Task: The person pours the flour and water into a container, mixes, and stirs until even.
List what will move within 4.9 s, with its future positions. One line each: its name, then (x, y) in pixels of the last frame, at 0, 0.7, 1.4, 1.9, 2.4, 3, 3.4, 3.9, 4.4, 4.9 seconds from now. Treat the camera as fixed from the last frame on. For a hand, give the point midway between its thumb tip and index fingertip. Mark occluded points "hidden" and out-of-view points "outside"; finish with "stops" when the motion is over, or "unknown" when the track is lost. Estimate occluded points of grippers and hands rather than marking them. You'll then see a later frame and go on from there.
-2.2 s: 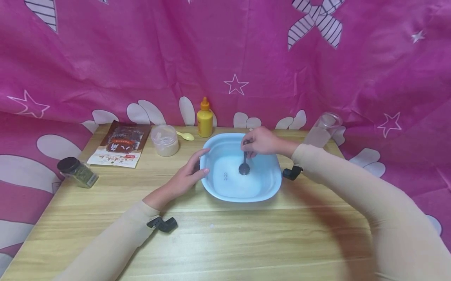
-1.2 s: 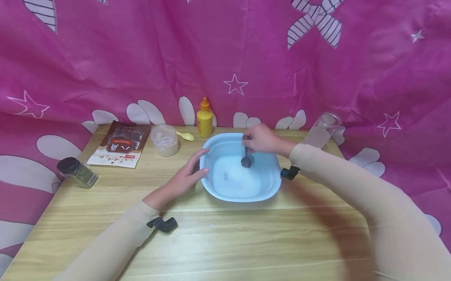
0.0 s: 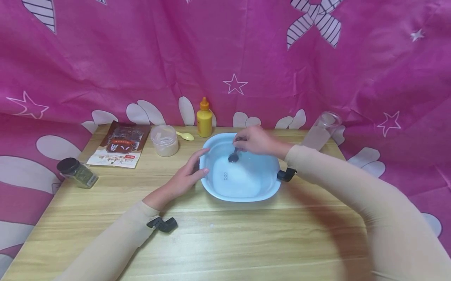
dark spoon: (236, 151) (247, 152) (248, 170) (232, 152) (236, 179) (248, 154) (228, 155) (241, 162) stops
right hand: (230, 147) (236, 146) (237, 158) (226, 147) (230, 170) (236, 149) (224, 154) (233, 153) (232, 151) (236, 150)

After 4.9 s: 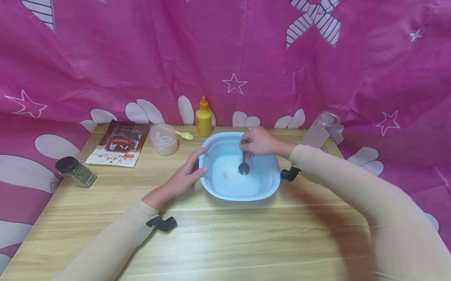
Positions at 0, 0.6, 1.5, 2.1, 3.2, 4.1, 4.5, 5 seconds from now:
dark spoon: (244, 159) (232, 159) (243, 150) (231, 176) (234, 151) (242, 166) (244, 152) (249, 151)
right hand: (235, 150) (228, 154) (235, 146) (227, 169) (226, 149) (236, 162) (240, 149) (248, 149)

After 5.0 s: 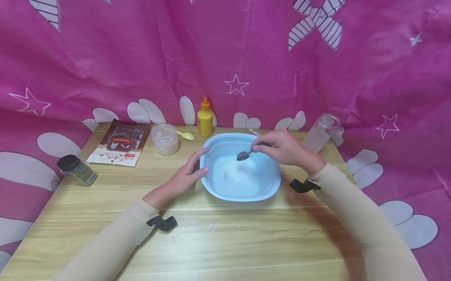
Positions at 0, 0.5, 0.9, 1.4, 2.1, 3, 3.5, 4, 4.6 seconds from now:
dark spoon: (250, 151) (264, 152) (278, 148) (293, 148) (304, 152) (300, 159) (292, 163) stops
right hand: (249, 150) (266, 150) (283, 148) (299, 147) (307, 150) (300, 163) (292, 174) (291, 178) (291, 178)

